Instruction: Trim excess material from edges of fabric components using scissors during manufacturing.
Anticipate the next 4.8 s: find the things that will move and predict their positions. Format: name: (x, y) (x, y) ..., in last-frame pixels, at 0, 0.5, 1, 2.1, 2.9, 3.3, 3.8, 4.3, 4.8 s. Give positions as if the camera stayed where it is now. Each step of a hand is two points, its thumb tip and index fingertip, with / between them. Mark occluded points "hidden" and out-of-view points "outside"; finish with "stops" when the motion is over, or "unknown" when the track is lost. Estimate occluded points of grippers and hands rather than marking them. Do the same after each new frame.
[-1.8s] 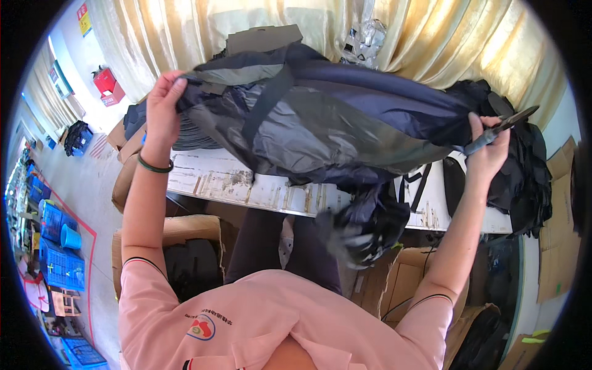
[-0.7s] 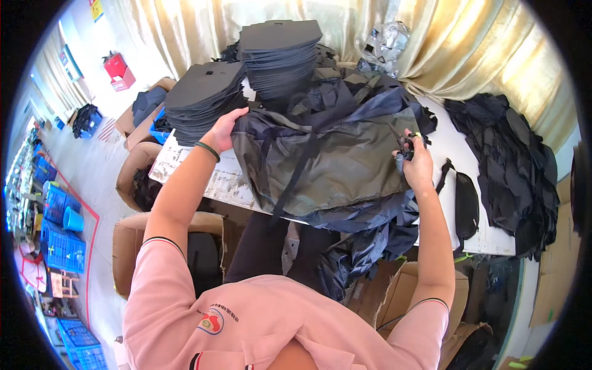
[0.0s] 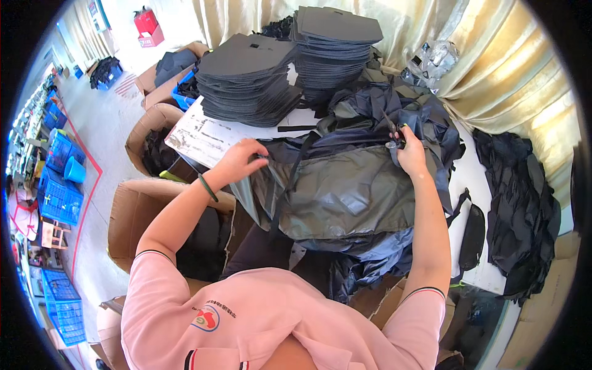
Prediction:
scissors with wrapped handles: (396, 135) (383, 143) (416, 181) (324, 200) (327, 202) (333, 200) (386, 196) (362, 245) (338, 238)
olive and navy fabric bag shell with black strap: (338, 190) (331, 195) (323, 210) (295, 226) (297, 229) (298, 229) (310, 185) (313, 191) (306, 189)
left hand: (262, 164)/(262, 153) (265, 169)/(265, 164) (264, 177)/(262, 171) (281, 204)/(287, 197) (284, 206)/(289, 200) (284, 208)/(288, 202) (263, 103)/(265, 99) (221, 168)/(219, 165) (238, 189)/(250, 191)
right hand: (393, 146)/(399, 135) (388, 160)/(387, 146) (420, 198)/(416, 182) (333, 228)/(345, 199) (336, 229)/(350, 202) (347, 222)/(357, 200) (380, 213)/(389, 199) (365, 258)/(366, 239) (345, 250)/(342, 238)

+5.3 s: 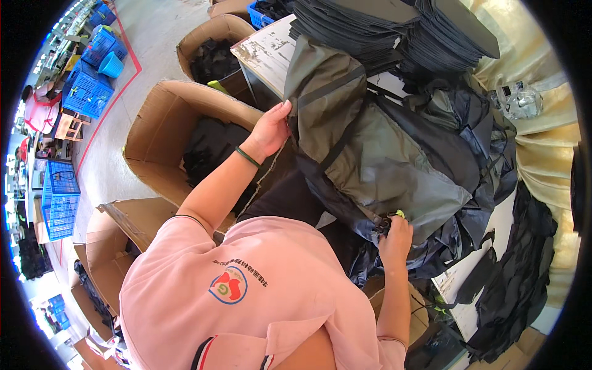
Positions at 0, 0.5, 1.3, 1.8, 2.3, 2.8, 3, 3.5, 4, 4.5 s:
scissors with wrapped handles: (383, 223) (393, 222) (374, 157) (376, 157) (384, 180) (385, 181) (374, 180) (355, 168) (354, 172) (362, 179)
olive and navy fabric bag shell with black strap: (370, 157) (356, 141) (389, 159) (356, 157) (338, 148) (338, 144) (335, 145) (338, 166) (343, 168) (346, 165)
left hand: (289, 100)/(304, 100) (248, 76)/(276, 72) (312, 97)/(337, 97) (338, 116)/(337, 103) (247, 156)/(256, 135) (256, 139)/(260, 131) (271, 133)/(276, 125) (316, 153)/(321, 142) (321, 160)/(326, 150) (321, 156)/(328, 147)
right hand: (386, 232)/(392, 221) (395, 231)/(401, 222) (357, 151)/(374, 147) (354, 160)/(369, 156) (377, 190)/(385, 173) (376, 183)/(386, 174) (358, 183)/(373, 170) (349, 187)/(375, 172) (349, 190)/(371, 180) (353, 193)/(375, 184)

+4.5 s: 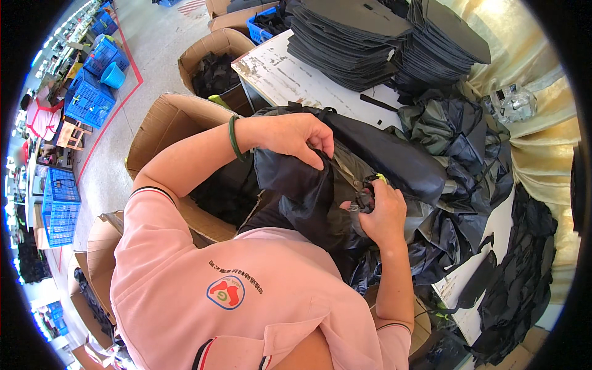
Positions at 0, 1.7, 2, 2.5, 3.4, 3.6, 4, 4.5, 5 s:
scissors with wrapped handles: (359, 190) (428, 240) (426, 263) (463, 268) (407, 268) (437, 238) (416, 222) (422, 217) (440, 230)
olive and navy fabric bag shell with black strap: (342, 176) (224, 7) (227, 61) stops
olive and navy fabric bag shell: (365, 268) (365, 268) (392, 265) (409, 245) (367, 198) (365, 201) (361, 197) (362, 198) (363, 204)
left hand: (319, 169)/(326, 160) outside (326, 197)/(328, 196) (374, 210)/(376, 205) (291, 198)/(299, 190) (320, 166)/(326, 158) (325, 158)/(331, 151) (313, 142)/(312, 133) (324, 154)/(333, 139)
right hand: (350, 203)/(372, 193) (412, 241)/(427, 243) (414, 263)/(429, 265) (446, 261)/(455, 267) (390, 281)/(403, 276) (413, 248)/(424, 247) (409, 233)/(421, 225) (418, 223)/(426, 214) (427, 231)/(435, 232)

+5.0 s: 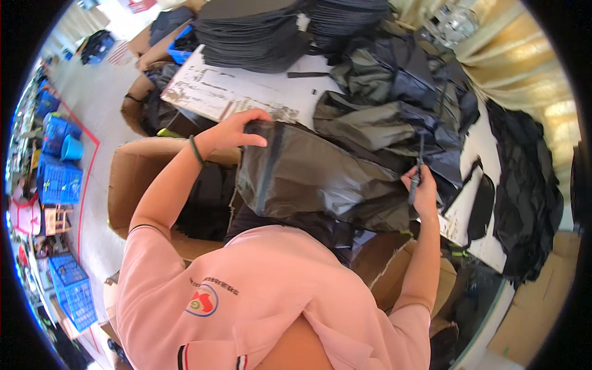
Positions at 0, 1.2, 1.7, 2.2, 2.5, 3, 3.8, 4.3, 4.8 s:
scissors with wrapped handles: (417, 172) (330, 147) (334, 152) (342, 152) (336, 152) (369, 159) (386, 201) (416, 205) (428, 179)
olive and navy fabric bag shell: (319, 176) (300, 188) (301, 188) (301, 187) (302, 188) (303, 179) (318, 147) (293, 124) (130, 58)
left hand: (265, 143)/(269, 126) (292, 153)/(298, 143) (293, 157)/(299, 148) (292, 157)/(298, 147) (296, 160)/(302, 151) (295, 141)/(301, 131) (290, 69)/(293, 65) (191, 41)/(199, 35) (89, 32)/(82, 30)
right hand: (405, 178)/(412, 176) (348, 170)/(357, 148) (351, 173)/(360, 153) (352, 176)/(367, 156) (348, 175)/(363, 155) (373, 174)/(376, 160) (387, 219)/(394, 205) (404, 207)/(414, 202) (422, 184)/(432, 177)

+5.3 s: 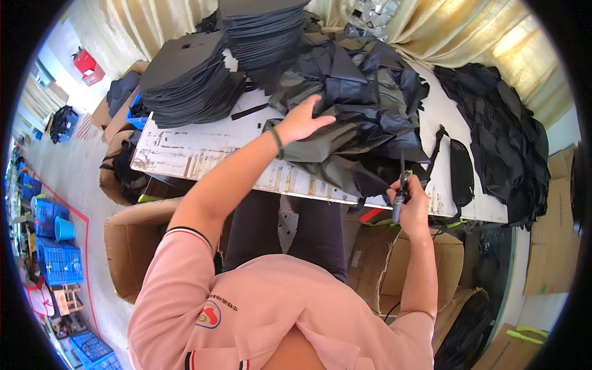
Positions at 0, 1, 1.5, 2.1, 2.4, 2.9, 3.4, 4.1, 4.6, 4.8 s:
scissors with wrapped handles: (402, 185) (521, 172) (534, 129) (369, 175) (375, 204) (416, 152) (359, 159) (290, 168) (292, 169) (296, 171)
olive and navy fabric bag shell: (347, 143) (397, 183) (354, 154) (284, 185) (281, 191) (298, 189) (287, 186) (254, 197) stops
left hand: (331, 121)/(321, 105) (356, 192)/(373, 159) (244, 87)/(243, 80) (211, 165)/(200, 150) (243, 200)/(247, 182) (224, 158)/(224, 156) (222, 161)/(221, 158) (250, 176)/(247, 168) (260, 179)/(257, 172) (260, 180)/(257, 172)
right hand: (397, 196)/(401, 188) (469, 169)/(489, 159) (471, 126)/(491, 118) (365, 192)/(372, 181) (379, 216)/(379, 197) (408, 159)/(415, 147) (359, 171)/(362, 155) (297, 194)/(312, 166) (306, 190)/(313, 167) (316, 188)/(318, 170)

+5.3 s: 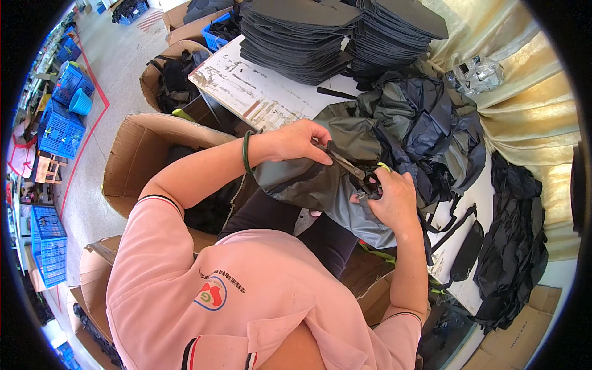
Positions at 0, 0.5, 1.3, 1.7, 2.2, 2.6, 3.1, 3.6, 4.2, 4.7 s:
scissors with wrapped handles: (360, 175) (372, 179) (455, 179) (428, 195) (389, 207) (383, 217) (377, 210) (373, 214) (381, 214) (417, 213)
olive and navy fabric bag shell: (328, 187) (329, 189) (355, 142) (357, 138) (351, 141) (346, 152) (344, 150) (344, 149) (342, 146) (191, 31)
left hand: (329, 165)/(327, 155) (329, 168)/(327, 159) (348, 63)/(344, 58) (322, 39)/(316, 34) (326, 208)/(344, 201) (346, 193)/(347, 190) (344, 197)/(345, 194) (343, 201)/(345, 196) (336, 196)/(337, 193) outside
right hand: (356, 198)/(379, 184) (369, 198)/(384, 188) (443, 182)/(455, 177) (417, 197)/(427, 192) (377, 213)/(390, 205) (381, 232)/(396, 220) (383, 233)/(396, 217) (379, 237)/(390, 224) (385, 232)/(396, 222) (401, 212)/(417, 210)

